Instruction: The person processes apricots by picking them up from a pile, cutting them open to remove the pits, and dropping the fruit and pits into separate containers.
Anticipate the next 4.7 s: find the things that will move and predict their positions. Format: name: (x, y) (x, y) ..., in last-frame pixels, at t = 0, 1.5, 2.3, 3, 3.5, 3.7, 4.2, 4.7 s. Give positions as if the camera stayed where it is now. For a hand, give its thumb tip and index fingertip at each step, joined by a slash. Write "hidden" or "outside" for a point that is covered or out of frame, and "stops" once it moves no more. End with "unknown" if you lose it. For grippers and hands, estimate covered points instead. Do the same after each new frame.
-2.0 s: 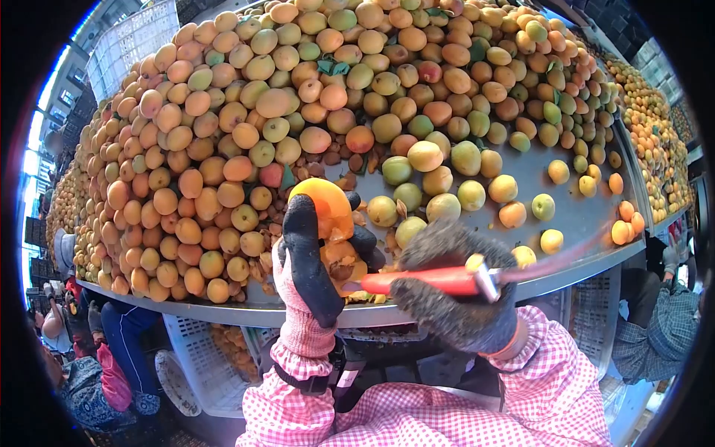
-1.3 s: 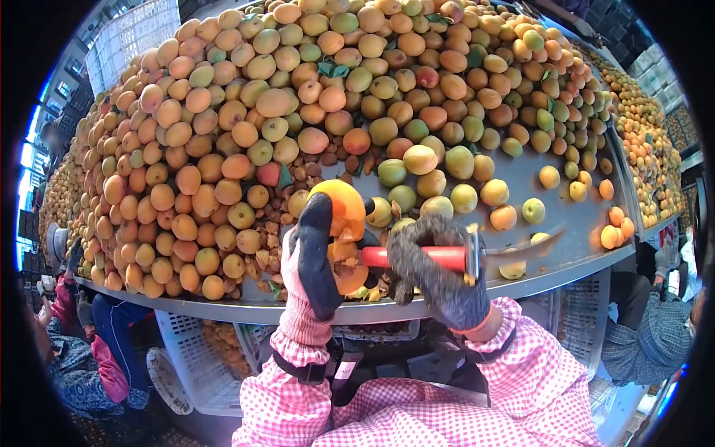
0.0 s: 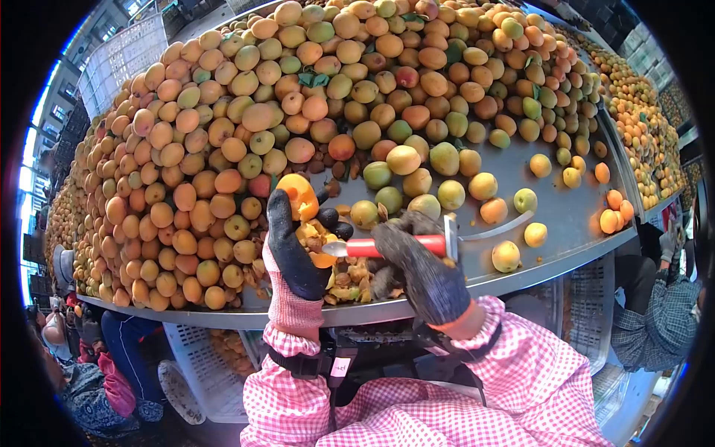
red-handled curved knife: (438, 244) (582, 199) (548, 233) (568, 238) (603, 207) (626, 208) (619, 179) (589, 180)
split orange apricot: (306, 218) (195, 354) hidden hidden hidden hidden hidden hidden
yellow-green apricot: (425, 208) (425, 208) (425, 208) (425, 208) (425, 208) (425, 208) (432, 207) (440, 205)
left hand: (276, 198)/(309, 194) (166, 342)/(145, 333) (578, 433)/(591, 409) outside unknown
right hand: (378, 243)/(372, 246) (572, 180)/(546, 195) (537, 248)/(528, 246) (552, 245)/(540, 238) (601, 207)/(582, 211) (628, 197)/(609, 206) (614, 175)/(602, 184) (579, 184)/(572, 192)

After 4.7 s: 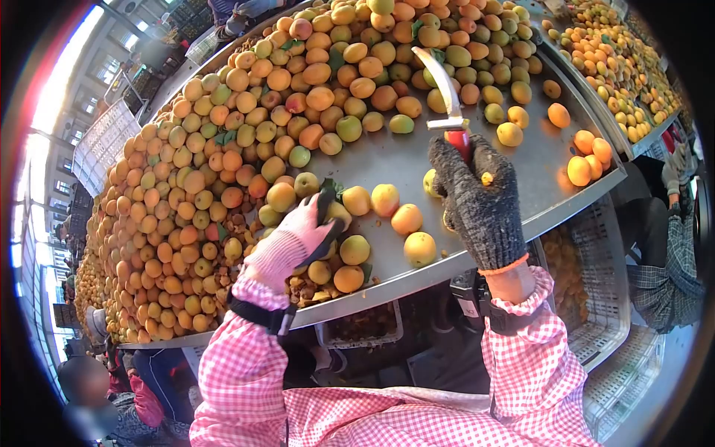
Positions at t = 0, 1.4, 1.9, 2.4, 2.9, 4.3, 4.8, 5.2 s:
red-handled curved knife: (456, 136) (220, 240) (227, 259) (218, 275) (224, 294) (219, 297) (205, 290) (208, 312)
yellow-green apricot: (336, 216) (215, 265) (206, 265) (200, 277) (207, 289) (179, 287) (168, 292) (181, 323)
left hand: (340, 225)/(329, 188) (204, 269)/(211, 252) (180, 260)/(201, 250) (202, 274)/(180, 251) (185, 271)/(198, 258) (159, 302)/(181, 275) (153, 304)/(170, 275) (172, 332)/(179, 293)
right hand: (432, 149)/(439, 161) (205, 275)/(232, 263) (221, 288)/(231, 264) (212, 298)/(226, 281) (224, 307)/(229, 292) (227, 329)/(218, 307) (225, 323)/(201, 303) (204, 330)/(217, 314)

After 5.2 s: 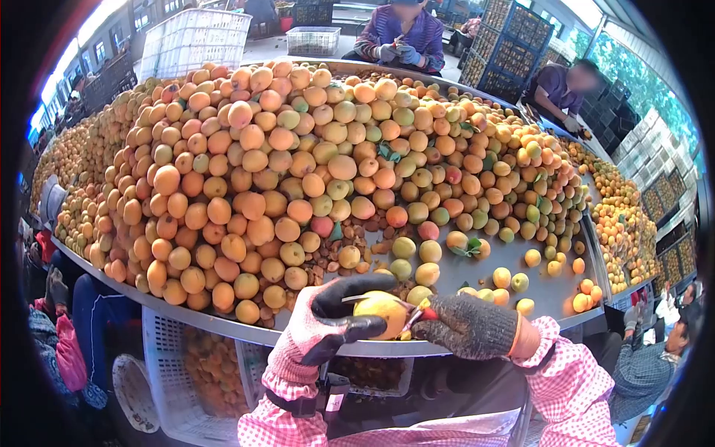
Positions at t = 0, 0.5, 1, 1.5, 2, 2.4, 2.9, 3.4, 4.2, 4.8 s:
red-handled curved knife: (418, 314) (382, 297) (342, 287) (331, 292) (359, 303) (348, 294) (333, 295) (330, 295) (423, 293) hidden
yellow-green apricot: (379, 316) (349, 294) (317, 264) (303, 266) (304, 282) (290, 284) (301, 272) (300, 282) (306, 270) (413, 319)
left hand: (380, 325)/(380, 280) (336, 285)/(344, 260) (284, 261)/(312, 244) (283, 269)/(297, 245) (297, 290)/(273, 236) (301, 289)/(251, 240) (264, 269)/(291, 247) (296, 282)/(284, 250) (279, 254)/(309, 246) (406, 281)/(417, 268)
right hand: (414, 333)/(416, 319) (389, 327)/(375, 312) (347, 310)/(347, 291) (328, 312)/(349, 297) (348, 323)/(376, 312) (356, 322)/(335, 300) (329, 320)/(356, 309) (335, 320)/(352, 309) (430, 310)/(440, 306) (413, 338)/(414, 306)

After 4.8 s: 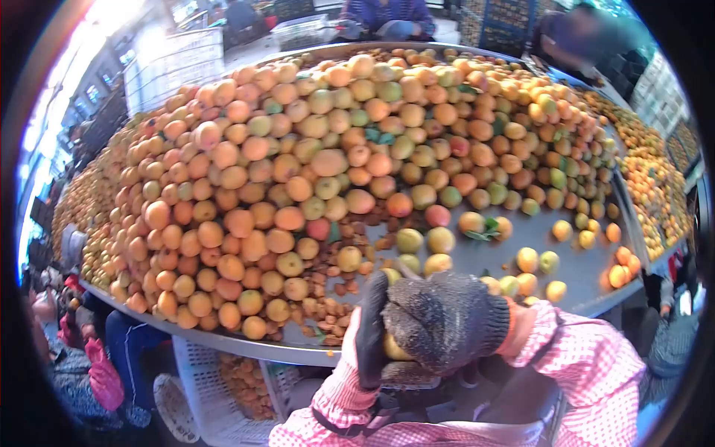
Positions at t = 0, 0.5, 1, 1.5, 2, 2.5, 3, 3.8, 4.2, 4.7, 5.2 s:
red-handled curved knife: hidden hidden hidden (439, 293) (439, 293) (439, 293) (487, 310) outside outside outside (550, 394)
yellow-green apricot: (399, 342) (340, 315) (331, 324) (306, 313) (257, 335) (238, 437) (350, 425) outside outside outside (431, 437)
yellow apricot half: hidden hidden hidden hidden (337, 367) outside hidden hidden hidden hidden hidden
left hand: (387, 299)/(409, 277) (367, 318)/(344, 268) (360, 327)/(323, 274) (326, 307)/(283, 288) (271, 326)/(212, 296) (226, 438)/(227, 415) (300, 405)/(366, 385) outside/(458, 431) outside/(434, 430) outside/(431, 431) (443, 417)/(446, 406)
right hand: (399, 365)/(398, 329) (336, 330)/(331, 306) (323, 336)/(319, 292) (301, 325)/(318, 307) (336, 376)/(335, 335) (309, 366)/(322, 322) (469, 331)/(485, 313) outside outside outside (507, 412)/(503, 407)

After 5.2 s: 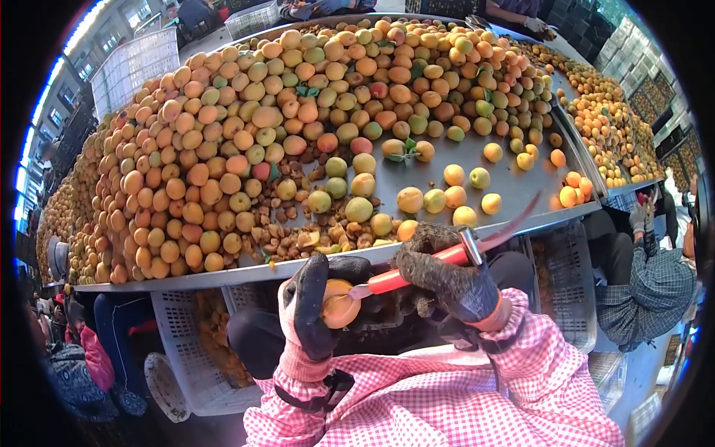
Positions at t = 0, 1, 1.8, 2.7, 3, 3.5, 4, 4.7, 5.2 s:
red-handled curved knife: (458, 253) (399, 182) (494, 137) (393, 198) (365, 297) (338, 369) (327, 342) (370, 365) (376, 328)
yellow-green apricot: (338, 303) (298, 184) (190, 287) hidden hidden hidden hidden hidden hidden
pale yellow apricot: (359, 209) (359, 209) (359, 209) (327, 223) (324, 289) (300, 345) (294, 327) (316, 330) (323, 294)
left hand: (355, 290)/(334, 252) (277, 160)/(302, 168) (196, 273)/(181, 249) (349, 200)/(337, 169) (297, 274)/(328, 250) (270, 355)/(275, 320) (288, 322)/(250, 292) (255, 363)/(240, 275) (276, 364)/(316, 266)
right hand: (403, 263)/(405, 265) (341, 179)/(344, 170) (457, 130)/(460, 143) (405, 233)/(396, 205) (375, 320)/(384, 307) (339, 393)/(371, 371) (327, 386)/(348, 361) (367, 408)/(384, 372) (379, 381)/(361, 356)

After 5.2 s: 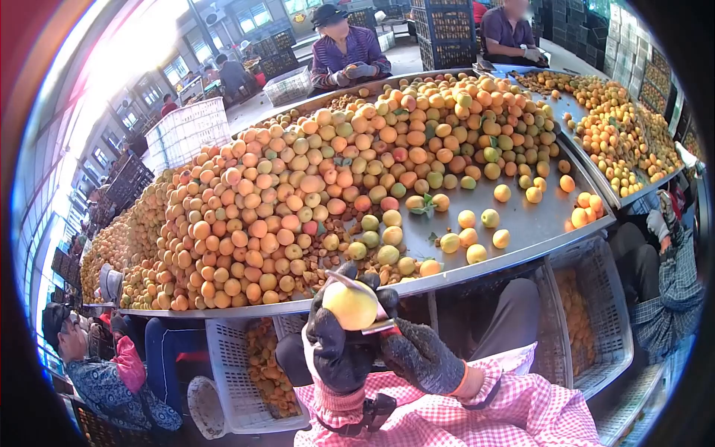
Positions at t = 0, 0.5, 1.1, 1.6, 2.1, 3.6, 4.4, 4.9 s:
red-handled curved knife: (383, 325) (386, 295) (352, 260) (357, 237) (351, 219) (430, 298) (423, 268) (407, 233)
pale yellow apricot: (350, 304) (347, 283) (329, 248) (352, 244) (336, 249) (359, 338) (349, 277) (348, 253)
left hand: (309, 316)/(341, 277) (327, 290)/(339, 258) (325, 241)/(328, 227) (350, 242)/(344, 240) (320, 231)/(342, 236) (344, 328)/(358, 312) (357, 261)/(342, 244) (364, 243)/(343, 218)
right hand: (382, 362)/(370, 341) (400, 334)/(377, 310) (362, 276)/(361, 267) (358, 251)/(362, 246) (344, 242)/(348, 224) (404, 321)/(406, 319) (383, 279)/(381, 259) (372, 240)/(373, 234)

